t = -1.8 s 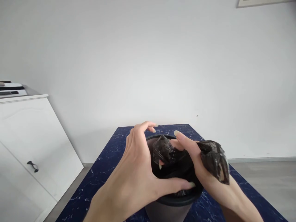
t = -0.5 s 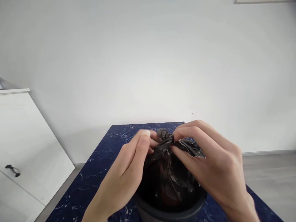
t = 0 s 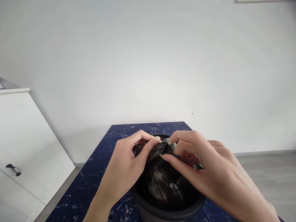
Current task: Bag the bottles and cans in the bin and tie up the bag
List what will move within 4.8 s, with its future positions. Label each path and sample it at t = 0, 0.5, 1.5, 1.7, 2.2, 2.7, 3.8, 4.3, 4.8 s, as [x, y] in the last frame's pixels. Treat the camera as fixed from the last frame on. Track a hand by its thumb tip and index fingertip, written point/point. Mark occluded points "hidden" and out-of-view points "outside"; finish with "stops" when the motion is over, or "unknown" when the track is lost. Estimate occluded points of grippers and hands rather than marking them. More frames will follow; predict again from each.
filled black trash bag: [166, 175] [161, 173] [160, 176] [161, 177] [162, 186] [170, 173] [236, 203] [256, 213] [256, 215]
small brown bin with black rim: [167, 195] [167, 195] [167, 195] [167, 195] [167, 195] [168, 196] [171, 187] [161, 172] [152, 164]
left hand: [159, 139]/[160, 146] [148, 134]/[146, 143] [138, 128]/[134, 139] [138, 129]/[132, 140] [146, 135]/[143, 149] [174, 202]/[154, 128] [188, 218]/[172, 139] [184, 178]/[169, 147] [168, 158]/[162, 153]
right hand: [171, 154]/[170, 147] [178, 163]/[174, 156] [191, 177]/[185, 168] [197, 178]/[195, 169] [166, 169]/[153, 161] [170, 150]/[170, 158] unknown

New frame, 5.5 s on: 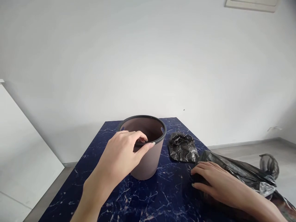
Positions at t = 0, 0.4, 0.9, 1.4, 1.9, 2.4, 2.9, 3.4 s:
empty black bin liner: [183, 148] [183, 148] [177, 138] [176, 123] [171, 152] [179, 137] [194, 141] [185, 136]
left hand: [152, 142]/[148, 143] [152, 143]/[149, 142] [153, 144]/[150, 142] [137, 118]/[150, 131] [152, 130]/[146, 132] [154, 135]/[150, 137] [159, 140]/[158, 152] [154, 127]/[149, 143]
right hand: [193, 182]/[189, 176] [172, 164]/[173, 164] [169, 138]/[168, 134] [163, 165]/[142, 149] [175, 144]/[174, 137] [185, 118]/[185, 125] [218, 108]/[214, 107] [203, 111]/[202, 114]

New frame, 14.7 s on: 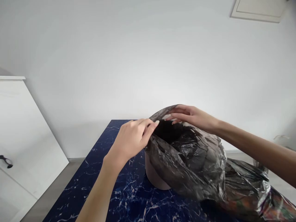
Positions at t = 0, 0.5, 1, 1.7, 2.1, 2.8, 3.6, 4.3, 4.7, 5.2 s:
small brown bin with black rim: [164, 160] [164, 160] [164, 160] [173, 157] [174, 159] [175, 140] [193, 132] stops
empty black bin liner: [186, 151] [173, 148] [180, 148] [175, 147] [176, 152] [177, 134] [198, 127] stops
right hand: [171, 114]/[165, 114] [176, 113]/[167, 128] [187, 165]/[190, 124] [186, 171]/[195, 131] [206, 160]/[209, 130] [184, 136]/[186, 132] [155, 172]/[152, 160] [152, 173]/[147, 159] stops

